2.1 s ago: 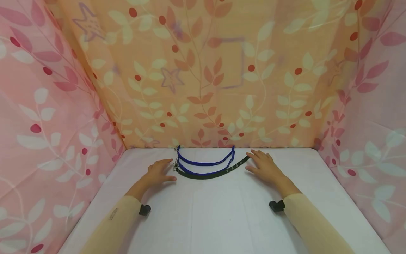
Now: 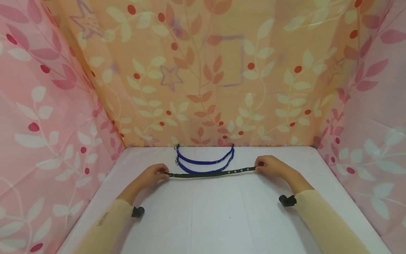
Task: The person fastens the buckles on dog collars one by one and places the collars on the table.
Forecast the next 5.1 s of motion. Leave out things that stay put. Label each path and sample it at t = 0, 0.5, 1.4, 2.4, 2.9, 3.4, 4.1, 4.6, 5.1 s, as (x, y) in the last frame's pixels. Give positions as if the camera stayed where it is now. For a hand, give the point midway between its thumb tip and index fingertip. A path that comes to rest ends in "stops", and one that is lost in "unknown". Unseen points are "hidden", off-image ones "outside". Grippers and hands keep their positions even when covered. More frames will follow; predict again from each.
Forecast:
dark green dog collar: (212, 174) (213, 176) (215, 186) (217, 192) (219, 201) (218, 195) (219, 207) (222, 211) (220, 213)
left hand: (167, 176) (163, 176) (161, 183) (168, 169) (174, 167) (186, 173) (191, 176) (200, 182) (204, 185)
right hand: (256, 169) (261, 171) (270, 178) (265, 167) (259, 166) (248, 169) (233, 179) (227, 183) (220, 190)

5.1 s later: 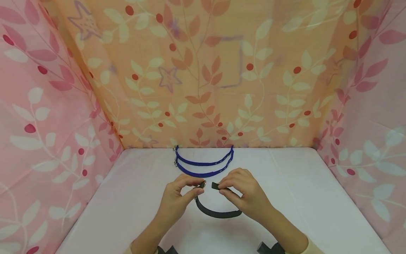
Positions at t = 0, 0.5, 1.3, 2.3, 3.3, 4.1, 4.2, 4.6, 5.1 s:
dark green dog collar: (219, 215) (217, 217) (211, 208) (213, 215) (222, 214) (220, 214) (221, 215) (221, 217) (215, 216)
left hand: (203, 187) (208, 193) (199, 188) (207, 194) (204, 191) (206, 192) (207, 192) (217, 202) (214, 197)
right hand: (219, 192) (215, 197) (220, 195) (214, 199) (215, 197) (215, 196) (216, 195) (219, 190) (222, 187)

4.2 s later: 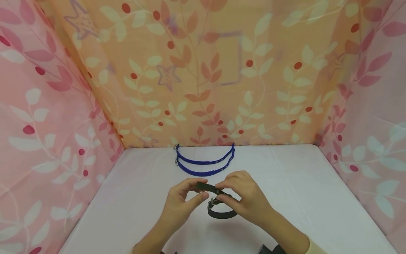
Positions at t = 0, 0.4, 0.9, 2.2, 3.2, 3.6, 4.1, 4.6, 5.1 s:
dark green dog collar: (221, 214) (221, 216) (215, 215) (209, 211) (212, 210) (214, 210) (217, 209) stops
left hand: (207, 191) (217, 201) (214, 196) (212, 196) (211, 197) (213, 196) (201, 188) (197, 183) (212, 194)
right hand: (216, 194) (219, 190) (222, 186) (222, 193) (215, 195) (215, 195) (218, 192) (221, 189) (218, 191)

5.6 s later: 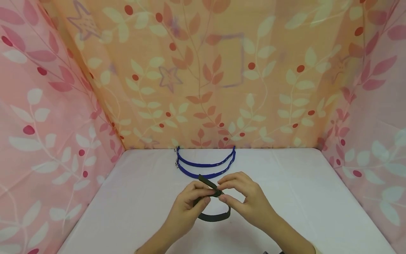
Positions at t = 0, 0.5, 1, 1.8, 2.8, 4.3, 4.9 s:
dark green dog collar: (214, 217) (214, 216) (215, 214) (210, 216) (209, 220) (208, 205) (213, 204)
left hand: (212, 198) (210, 194) (212, 198) (210, 198) (212, 200) (201, 192) (197, 190)
right hand: (218, 195) (218, 193) (218, 195) (221, 197) (223, 201) (222, 201) (227, 198)

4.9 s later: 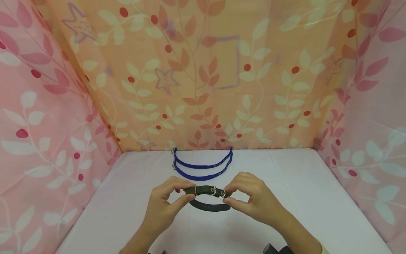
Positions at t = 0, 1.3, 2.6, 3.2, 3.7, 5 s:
dark green dog collar: (209, 205) (209, 191) (209, 184) (197, 184) (182, 193) (166, 196)
left hand: (193, 192) (196, 190) (191, 185) (181, 185) (168, 194) (154, 198)
right hand: (223, 199) (224, 195) (222, 184) (209, 184) (193, 191) (175, 197)

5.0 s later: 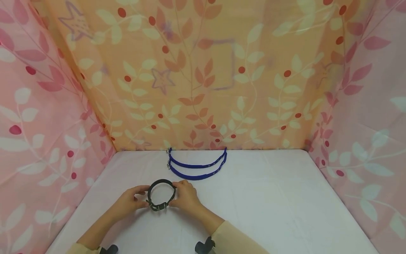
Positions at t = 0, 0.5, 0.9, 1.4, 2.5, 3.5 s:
left hand: (149, 196) (149, 195) (149, 196) (148, 197) (156, 182) (164, 165)
right hand: (170, 196) (170, 194) (169, 195) (171, 194) (197, 187) (228, 160)

